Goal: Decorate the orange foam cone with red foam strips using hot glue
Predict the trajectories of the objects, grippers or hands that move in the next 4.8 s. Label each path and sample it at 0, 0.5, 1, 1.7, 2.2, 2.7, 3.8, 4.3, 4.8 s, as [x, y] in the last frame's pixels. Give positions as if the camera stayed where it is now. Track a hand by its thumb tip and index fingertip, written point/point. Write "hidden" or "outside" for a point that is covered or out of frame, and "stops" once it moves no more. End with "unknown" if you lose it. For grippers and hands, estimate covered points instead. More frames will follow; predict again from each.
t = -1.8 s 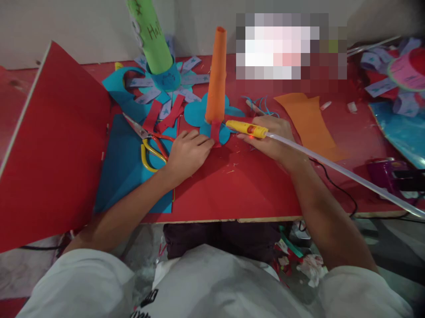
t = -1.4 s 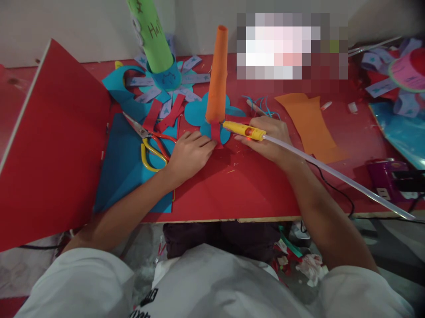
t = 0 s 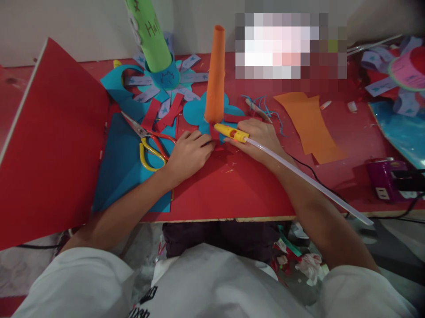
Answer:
yellow hot glue gun: [232, 133] [236, 132] [244, 125] [244, 125] [245, 125] [245, 124] hidden [245, 125] [247, 123]
red foam strip: [214, 134] [214, 135] [216, 141] [215, 139] [216, 141] [216, 137] [232, 149] [224, 137] [219, 142]
left hand: [211, 147]/[212, 149] [210, 148]/[213, 148] [213, 140]/[210, 135] [215, 146]/[212, 137] [216, 145]/[211, 128] [217, 148]/[212, 142] [219, 159]/[225, 160] [215, 153]/[222, 152] [213, 141]/[217, 133]
right hand: [226, 137]/[238, 137] [230, 134]/[246, 139] [234, 130]/[249, 135] stops

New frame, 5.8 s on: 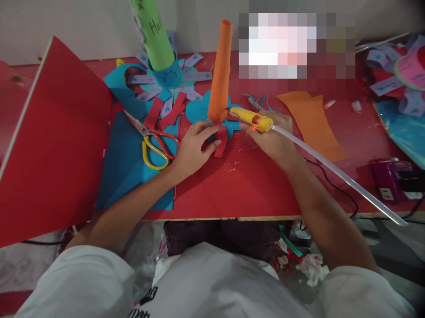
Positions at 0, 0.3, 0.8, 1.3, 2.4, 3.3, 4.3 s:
yellow hot glue gun: [252, 118] [252, 119] [252, 118] [253, 119] [250, 124] [241, 131] [240, 131]
left hand: [217, 140]/[221, 131] [218, 143]/[223, 133] [218, 145]/[224, 138] [218, 150]/[219, 136] [215, 147]/[225, 144] [217, 149]/[222, 140] [220, 154]/[221, 145]
right hand: [240, 124]/[250, 128] [240, 123]/[251, 130] [241, 124]/[251, 131] [241, 123]/[256, 132] [239, 128]/[249, 133] [233, 136]/[246, 141] [230, 137]/[242, 139]

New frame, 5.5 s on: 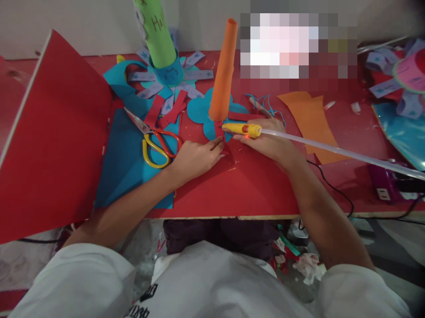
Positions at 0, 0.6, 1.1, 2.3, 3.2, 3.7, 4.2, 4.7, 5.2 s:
yellow hot glue gun: [243, 129] [248, 126] [245, 127] [245, 126] [245, 127] [248, 123] [249, 124] [248, 124] [259, 118]
left hand: [221, 154]/[222, 143] [222, 154]/[223, 143] [221, 155]/[223, 142] [221, 155]/[223, 142] [221, 155]/[223, 142] [222, 155]/[223, 143] [222, 155]/[223, 142] [222, 155]/[223, 143] [220, 140]/[216, 130]
right hand: [235, 135]/[246, 138] [237, 131]/[246, 135] [235, 132]/[244, 136] [237, 131]/[244, 135] [236, 132]/[244, 134] [235, 130]/[244, 131] [238, 129]/[245, 130] [236, 130]/[246, 132] [246, 122]/[254, 125]

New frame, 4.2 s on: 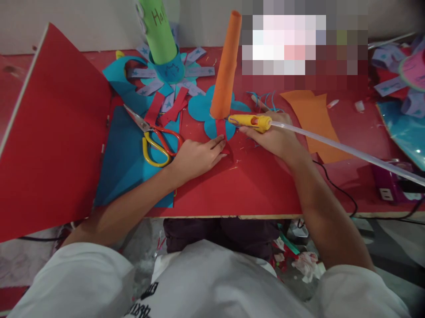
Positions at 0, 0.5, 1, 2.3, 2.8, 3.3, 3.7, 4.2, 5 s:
yellow hot glue gun: [251, 122] [250, 122] [262, 116] hidden [280, 114] [265, 123] [253, 133] stops
orange foam cone with blue flower base: [225, 79] [225, 79] [225, 79] [218, 63] [224, 82] stops
red foam strip: [222, 135] [222, 135] [224, 138] [247, 99] [241, 106] [250, 103] stops
red foam strip: [175, 107] [175, 107] [175, 107] [175, 107] [175, 107] [175, 107] [175, 107] [177, 90] [161, 79]
left hand: [223, 153]/[224, 141] [223, 153]/[224, 141] [221, 138]/[218, 128] [237, 4]/[216, 10] [248, 38]/[240, 37] [190, 38]/[179, 49] [177, 110]/[169, 104] [171, 107]/[170, 107] unknown
right hand: [239, 127]/[246, 129] [237, 128]/[248, 131] [247, 120]/[256, 123] unknown

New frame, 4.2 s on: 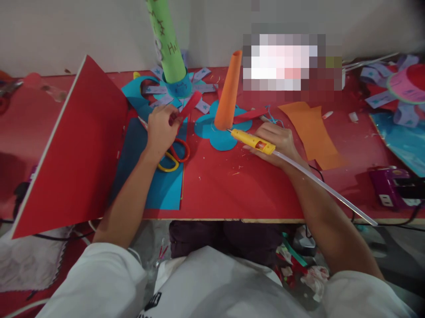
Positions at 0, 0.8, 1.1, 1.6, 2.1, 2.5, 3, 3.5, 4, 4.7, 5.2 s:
yellow hot glue gun: [254, 141] [254, 139] [253, 138] [248, 139] [244, 140] [242, 141] [247, 141] [245, 140] [247, 142] stops
red foam strip: [189, 106] [179, 100] [173, 96] [187, 125] [192, 126] [196, 127] [200, 128] [207, 114] [229, 130] [226, 133] [226, 133]

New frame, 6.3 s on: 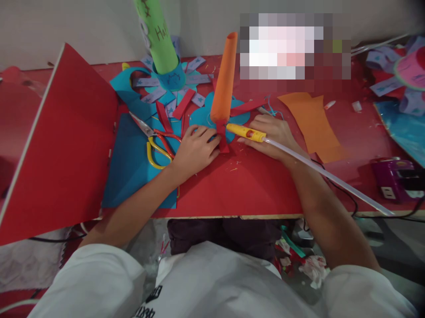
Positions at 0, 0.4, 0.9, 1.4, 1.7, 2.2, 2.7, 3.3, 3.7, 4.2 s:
yellow hot glue gun: [247, 133] [242, 133] [240, 133] [242, 131] [246, 128] stops
left hand: [217, 146]/[221, 139] [216, 147]/[220, 138] [212, 143]/[220, 141] [226, 157]/[227, 150] [225, 157]/[226, 150] [225, 157]/[227, 150] [227, 155]/[219, 143] [219, 145]/[213, 141] [216, 140]/[213, 138] [212, 137]/[212, 134]
right hand: [240, 138]/[254, 139] [235, 139]/[245, 139] [233, 137]/[244, 140] [235, 134]/[247, 140] [239, 132]/[253, 138] [241, 129]/[257, 135] [239, 134]/[249, 136] [242, 129]/[255, 134] [239, 130]/[255, 134] [238, 132]/[250, 135]

